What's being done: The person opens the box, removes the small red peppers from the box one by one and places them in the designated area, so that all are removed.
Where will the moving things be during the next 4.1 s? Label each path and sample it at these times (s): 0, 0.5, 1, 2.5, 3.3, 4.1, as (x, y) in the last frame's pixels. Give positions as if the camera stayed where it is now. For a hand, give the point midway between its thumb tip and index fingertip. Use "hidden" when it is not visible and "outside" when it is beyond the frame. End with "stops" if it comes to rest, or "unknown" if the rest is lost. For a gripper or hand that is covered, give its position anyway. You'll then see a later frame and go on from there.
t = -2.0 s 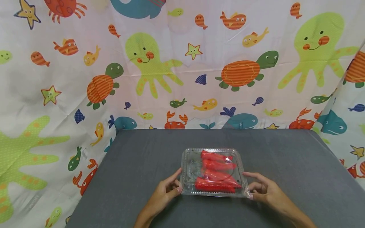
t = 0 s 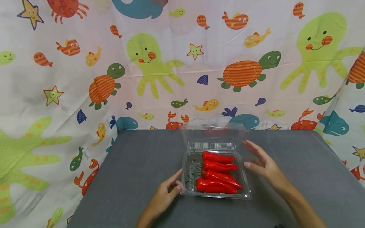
left hand: (184, 176) (184, 176) (184, 176) (182, 174) (187, 165) (188, 169)
right hand: (244, 151) (240, 147) (239, 148) (241, 154) (245, 157) (235, 162)

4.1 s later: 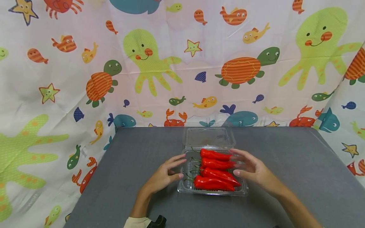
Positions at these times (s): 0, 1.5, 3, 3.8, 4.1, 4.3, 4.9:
right hand: (233, 160) (215, 177) (214, 179) (216, 182) stops

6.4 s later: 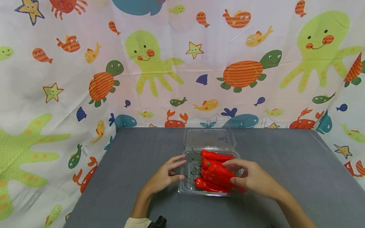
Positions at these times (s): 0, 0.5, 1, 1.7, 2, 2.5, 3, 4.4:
small red pepper: (224, 176) (233, 165) (242, 153) (253, 150) (254, 152) (254, 154) (253, 158) (252, 158)
right hand: (227, 172) (235, 161) (245, 149) (257, 145) (257, 148) (258, 152) (257, 157) (259, 151)

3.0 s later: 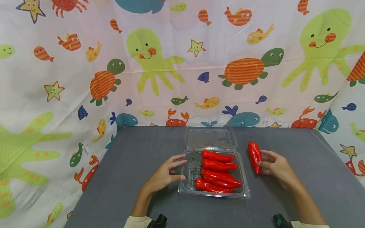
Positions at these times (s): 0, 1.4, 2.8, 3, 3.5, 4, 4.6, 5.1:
right hand: (258, 156) (260, 150) (231, 161) (228, 165) (224, 169) (220, 173) (218, 176) (218, 177)

